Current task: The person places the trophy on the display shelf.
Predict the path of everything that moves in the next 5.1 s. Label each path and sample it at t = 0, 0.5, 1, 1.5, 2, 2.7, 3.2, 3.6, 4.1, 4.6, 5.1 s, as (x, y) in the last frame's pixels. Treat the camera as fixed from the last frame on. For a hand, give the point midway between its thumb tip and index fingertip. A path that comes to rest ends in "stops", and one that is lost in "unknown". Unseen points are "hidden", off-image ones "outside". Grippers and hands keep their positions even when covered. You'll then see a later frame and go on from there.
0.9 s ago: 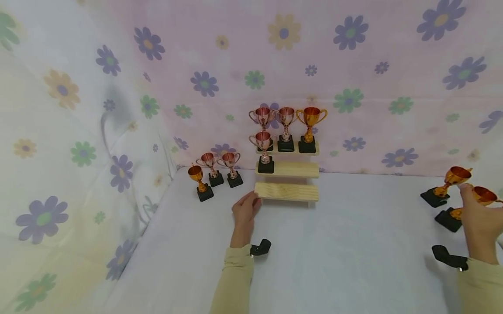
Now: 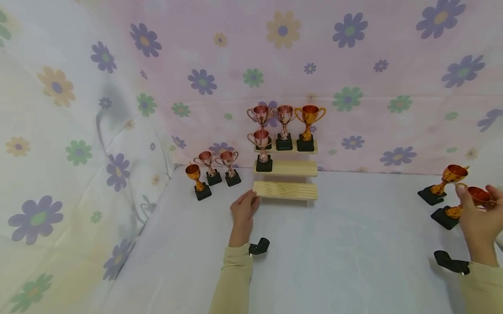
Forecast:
small gold trophy: (461, 208) (461, 206) (461, 208) (431, 205) (380, 199) (321, 169) (294, 153) (288, 150) stops
right hand: (473, 186) (475, 194) (468, 196) (425, 198) (374, 194) (316, 163) (289, 143) (280, 138) (279, 138) (283, 145) (310, 165)

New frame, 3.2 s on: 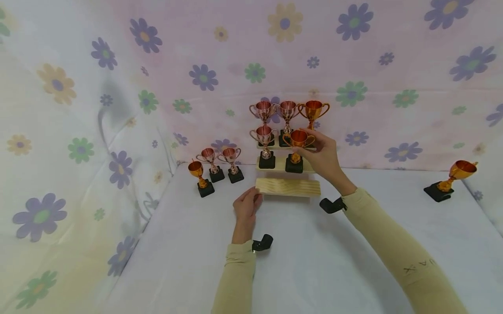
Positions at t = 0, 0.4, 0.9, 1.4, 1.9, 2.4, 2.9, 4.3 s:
small gold trophy: (297, 150) (291, 147) stops
right hand: (292, 139) (283, 135) (282, 134) (286, 142) (313, 162) (388, 191) (481, 203) (448, 166)

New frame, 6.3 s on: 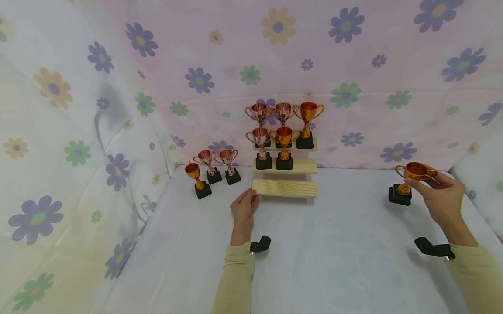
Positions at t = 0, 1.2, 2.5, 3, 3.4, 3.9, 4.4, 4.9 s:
small gold trophy: (409, 182) (323, 154) (305, 148) stops
left hand: (248, 189) (248, 188) (248, 189) (248, 189) (228, 192) (185, 180) (190, 166) (190, 167)
right hand: (406, 171) (320, 145) (300, 140) (308, 145) (309, 176) (307, 190) stops

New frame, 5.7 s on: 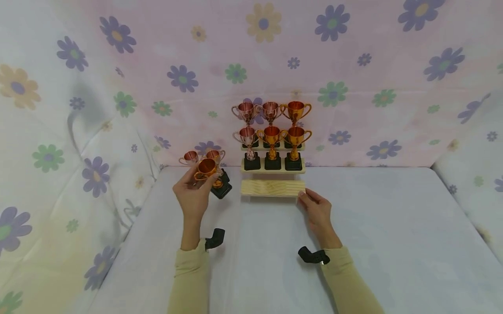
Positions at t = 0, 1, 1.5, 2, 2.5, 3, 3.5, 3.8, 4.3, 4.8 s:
small gold trophy: (214, 177) (290, 172) (291, 173) stops
left hand: (205, 168) (287, 162) (289, 162) (289, 162) (290, 163) (280, 169) (248, 185) (227, 189) (191, 183) (183, 165)

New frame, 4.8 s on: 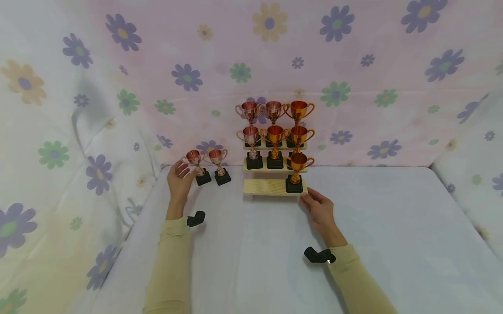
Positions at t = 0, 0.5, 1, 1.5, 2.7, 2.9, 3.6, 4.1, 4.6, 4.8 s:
small rose-gold trophy: (198, 167) (199, 167) (192, 168) (193, 174) (271, 175) stops
left hand: (185, 164) (190, 158) (180, 160) (177, 166) (265, 167) (266, 166) (268, 165) (264, 170) (237, 180) (223, 181)

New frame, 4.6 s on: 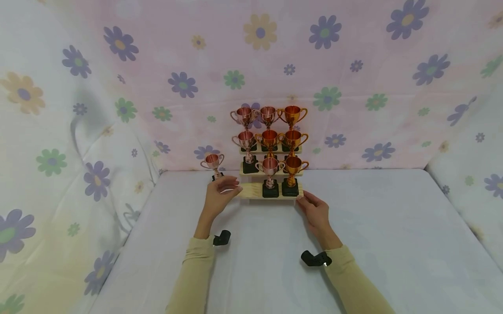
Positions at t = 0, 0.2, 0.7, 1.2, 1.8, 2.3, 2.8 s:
left hand: (233, 183) (220, 185) (203, 171) (210, 161) (208, 163) (213, 165) unknown

